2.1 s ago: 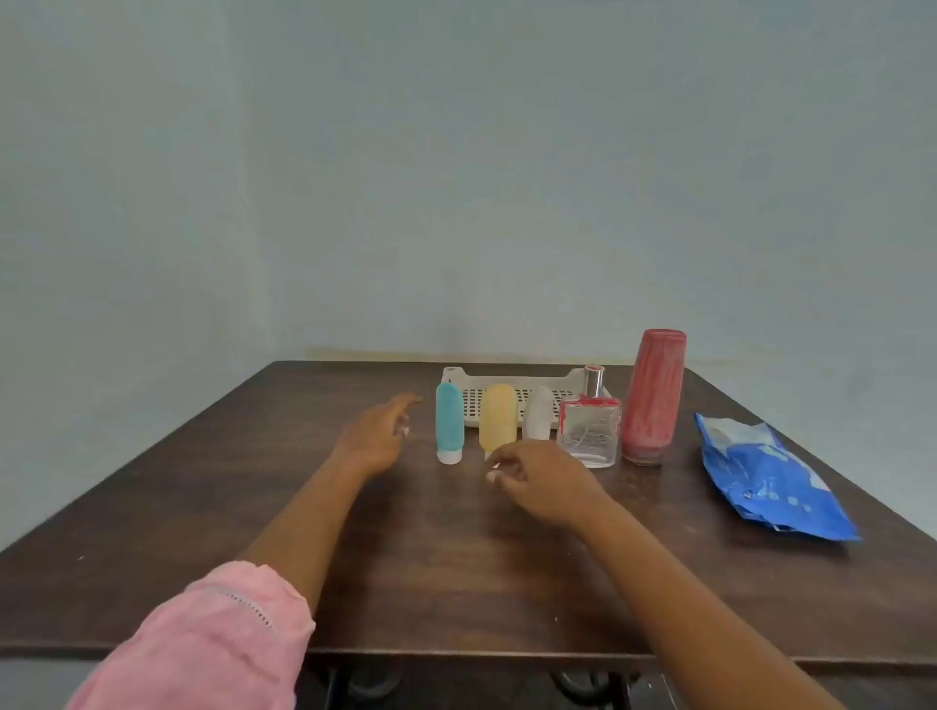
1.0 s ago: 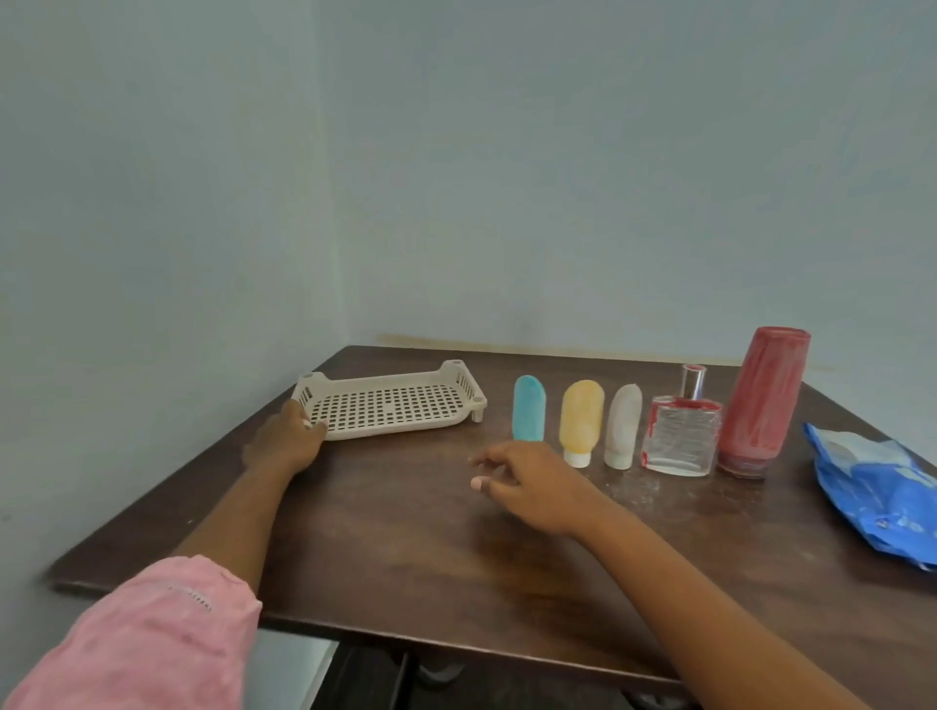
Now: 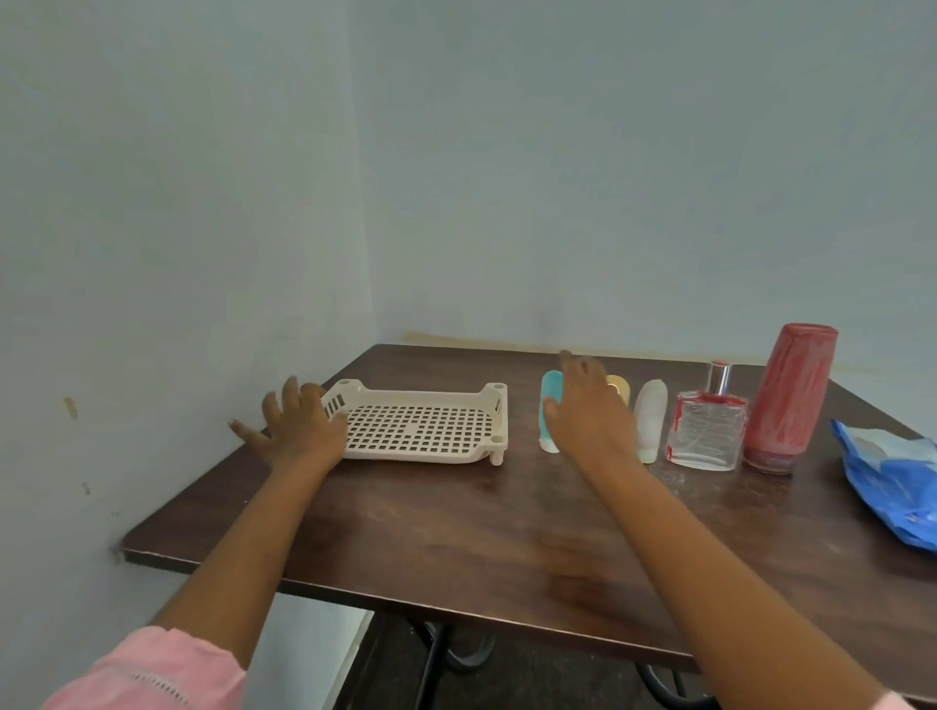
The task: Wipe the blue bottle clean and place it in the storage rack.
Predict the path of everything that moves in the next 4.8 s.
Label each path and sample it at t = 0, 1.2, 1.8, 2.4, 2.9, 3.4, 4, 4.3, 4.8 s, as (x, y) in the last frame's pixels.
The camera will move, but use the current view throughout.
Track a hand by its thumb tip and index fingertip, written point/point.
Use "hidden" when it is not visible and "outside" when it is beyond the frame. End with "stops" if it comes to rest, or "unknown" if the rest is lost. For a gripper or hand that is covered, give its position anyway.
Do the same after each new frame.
blue squeeze bottle: (548, 407) (639, 461) (620, 458) (630, 475) (629, 473) (629, 474) (619, 466) (577, 454) (567, 453)
blue wet wipes packet: (896, 486) (896, 486) (896, 486) (916, 515) (923, 506) (930, 515) (905, 507) stops
white wet wipe: hidden hidden hidden hidden outside outside (845, 422) (689, 464) (652, 475)
left hand: (340, 408)/(319, 388) (695, 502)/(661, 448) (662, 488)/(638, 450) (680, 506)/(639, 443) (673, 504)/(629, 438) (670, 506)/(627, 439) (656, 498)/(608, 424) (618, 485)/(568, 412) (601, 483)/(566, 419)
right hand: (551, 390)/(567, 350) (752, 443)/(740, 409) outside/(913, 468) (931, 495)/(888, 480) outside (930, 462)/(901, 465) (859, 431)/(843, 397) (691, 472)/(680, 438) (658, 470)/(642, 457)

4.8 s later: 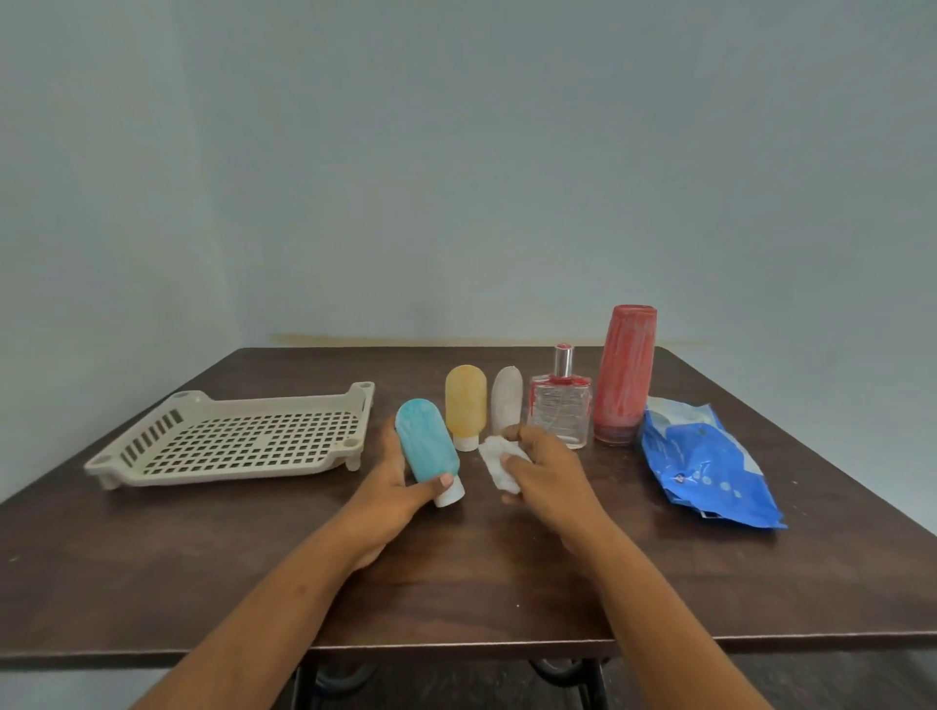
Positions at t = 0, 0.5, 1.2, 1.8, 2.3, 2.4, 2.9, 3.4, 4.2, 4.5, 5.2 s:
white wet wipe: (501, 461) (478, 484) (479, 481) (482, 485) (473, 476) (472, 480) (475, 478) (470, 477) (459, 486) (453, 486) (475, 475)
left hand: (454, 476)/(420, 414) (454, 479)/(426, 416) (454, 496)/(406, 392) (451, 495)/(412, 396) (452, 495)/(413, 396) (452, 494)/(411, 394) (453, 494)/(413, 394) (459, 497)/(419, 392) (455, 502)/(422, 397) (459, 502)/(419, 400) (466, 504)/(418, 397)
right hand: (507, 456)/(490, 445) (482, 460)/(463, 443) (462, 463)/(454, 454) (471, 465)/(455, 462) (464, 461)/(461, 446) (462, 470)/(464, 445) (463, 459)/(475, 432) (449, 467)/(460, 442) (438, 480)/(443, 466) (434, 479)/(437, 467) (457, 457)/(463, 438)

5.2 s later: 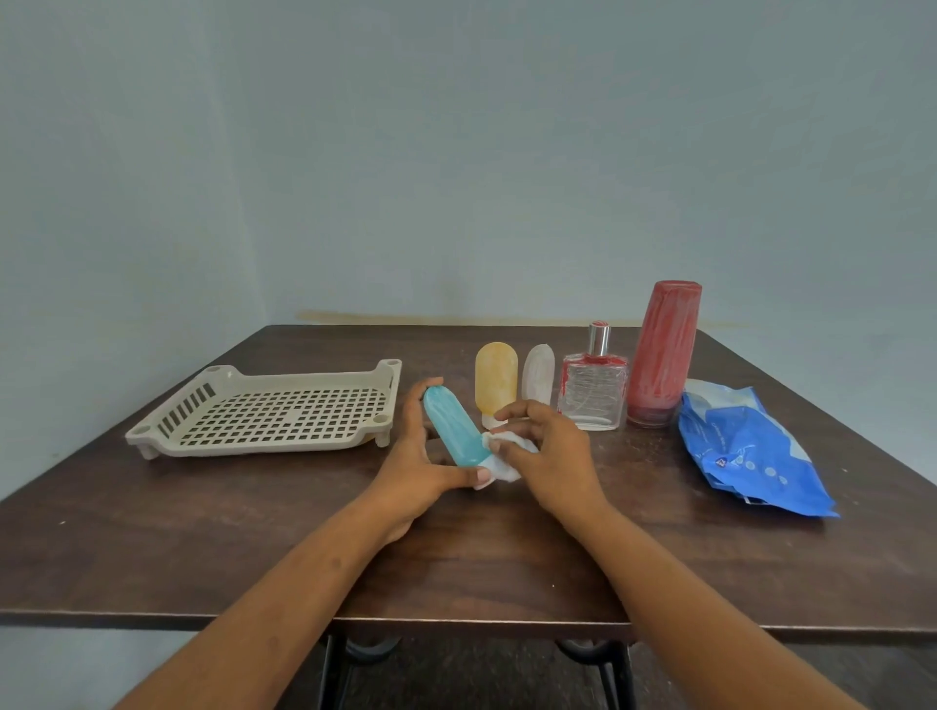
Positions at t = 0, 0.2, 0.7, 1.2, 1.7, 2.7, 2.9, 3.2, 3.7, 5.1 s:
white wet wipe: (507, 454) (504, 448) (504, 464) (509, 452) (502, 451) (499, 446) (492, 451) (492, 446) (477, 458) (508, 453)
left hand: (498, 483)/(449, 374) (495, 482)/(451, 372) (482, 476)/(442, 379) (478, 485)/(457, 383) (477, 486)/(456, 384) (482, 482)/(457, 385) (487, 484)/(460, 386) (492, 482)/(459, 383) (488, 476)/(453, 382) (483, 488)/(465, 383)
right hand: (488, 435)/(494, 416) (487, 429)/(485, 417) (492, 437)/(483, 434) (498, 436)/(487, 429) (488, 431)/(476, 419) (484, 434)/(484, 418) (475, 444)/(469, 428) (476, 437)/(474, 419) (464, 455)/(458, 443) (495, 427)/(488, 424)

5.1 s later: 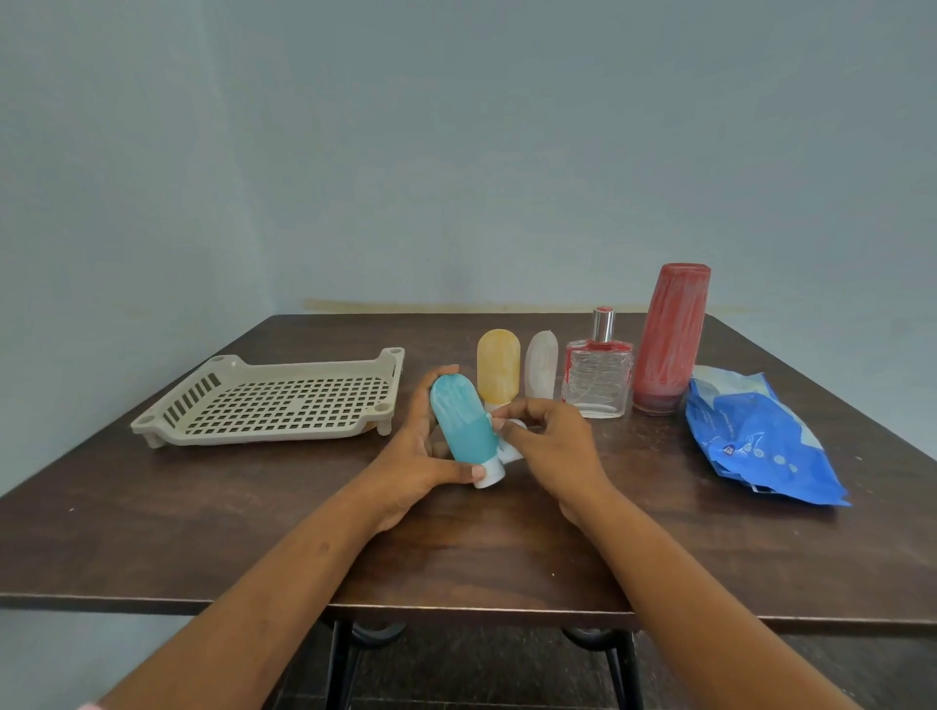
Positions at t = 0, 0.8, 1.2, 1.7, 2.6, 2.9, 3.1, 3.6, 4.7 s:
blue squeeze bottle: (466, 426) (464, 423) (468, 426) (458, 414) (462, 423) (457, 403) (451, 407) (452, 384) (463, 426)
white wet wipe: (509, 441) (502, 418) (509, 435) (503, 429) (491, 417) (472, 420) (458, 422) hidden (468, 378)
left hand: (484, 476)/(465, 371) (487, 473)/(466, 370) (486, 476)/(466, 370) (483, 476)/(467, 371) (491, 477)/(472, 371) (481, 471)/(469, 371) (484, 474)/(470, 371) (487, 475)/(467, 369) (488, 475)/(431, 351)
right hand: (496, 415)/(489, 412) (483, 408)/(475, 402) (494, 410)/(487, 409) (470, 466)/(453, 450) (470, 408)/(460, 404) (453, 450)/(446, 453) (454, 419)/(453, 418) (453, 432)/(443, 416) (454, 366)/(443, 366)

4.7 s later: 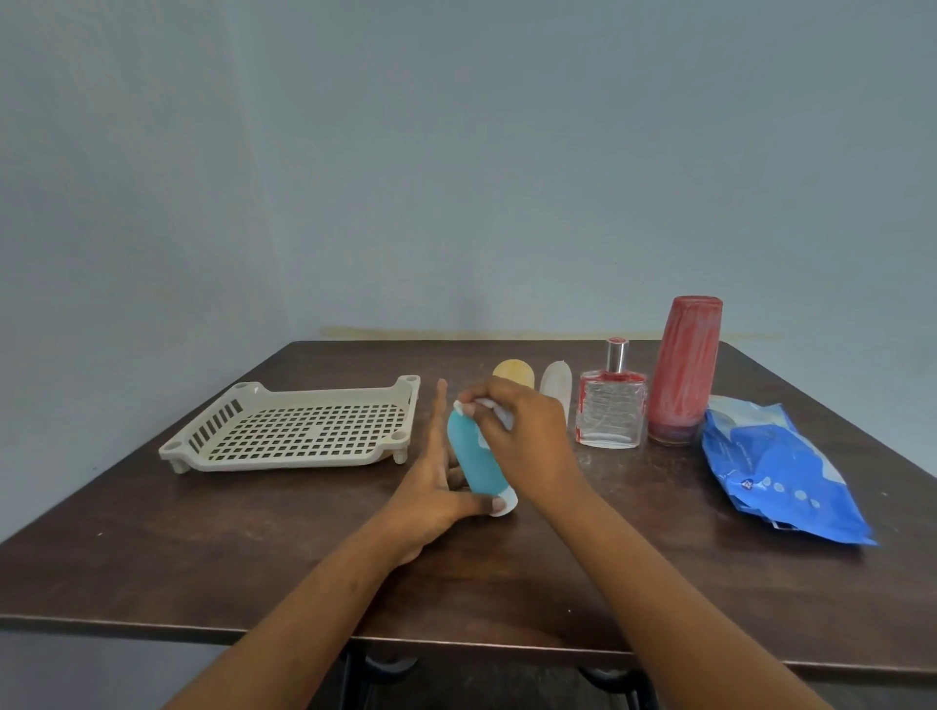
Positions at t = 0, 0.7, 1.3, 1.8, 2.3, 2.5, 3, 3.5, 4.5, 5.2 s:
blue squeeze bottle: (477, 457) (478, 455) (467, 452) (472, 458) (482, 456) (481, 457) (480, 455) (471, 449) (450, 434) (435, 433)
white wet wipe: (483, 410) (505, 444) (481, 445) (467, 420) (495, 417) (514, 439) (521, 474) (503, 469) (507, 461) (488, 467)
left hand: (502, 507)/(447, 381) (502, 503)/(468, 391) (495, 504)/(466, 391) (504, 505)/(468, 395) (505, 507)/(455, 385) (505, 508)/(455, 387) (498, 503)/(455, 387) (497, 497)/(446, 385) (489, 477)/(405, 372) (479, 469)/(399, 375)
right hand: (469, 398)/(458, 397) (495, 415)/(486, 416) (472, 436)/(458, 426) (469, 413)/(454, 399) (494, 397)/(478, 391) (499, 415)/(488, 411) (513, 449)/(500, 434) (510, 442)/(492, 420) (506, 460)/(497, 427) (483, 467)/(490, 438)

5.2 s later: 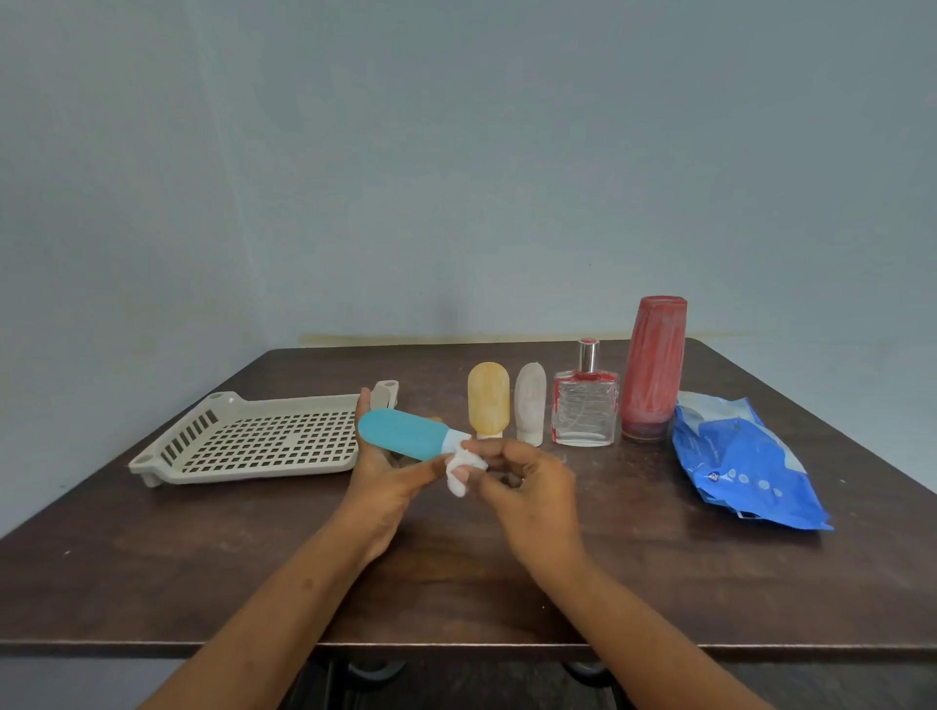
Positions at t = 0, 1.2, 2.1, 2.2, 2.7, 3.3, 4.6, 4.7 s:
blue squeeze bottle: (411, 436) (456, 414) (423, 439) (423, 450) stops
white wet wipe: (463, 468) hidden (490, 471) (494, 466) (448, 461) (452, 471) (461, 476) (477, 484)
left hand: (454, 470)/(375, 380) (431, 414)/(389, 372) (341, 367)/(424, 361) (348, 374)/(428, 371) (356, 377)/(433, 375) (365, 374)/(434, 376) (368, 375)/(425, 374) (370, 378)/(427, 372)
right hand: (458, 468)/(464, 439) (470, 446)/(465, 457) (483, 448)/(471, 473) (469, 471)/(470, 457) (463, 459)/(438, 460) (456, 473)/(440, 461) (458, 470)/(442, 469) (466, 473)/(457, 465)

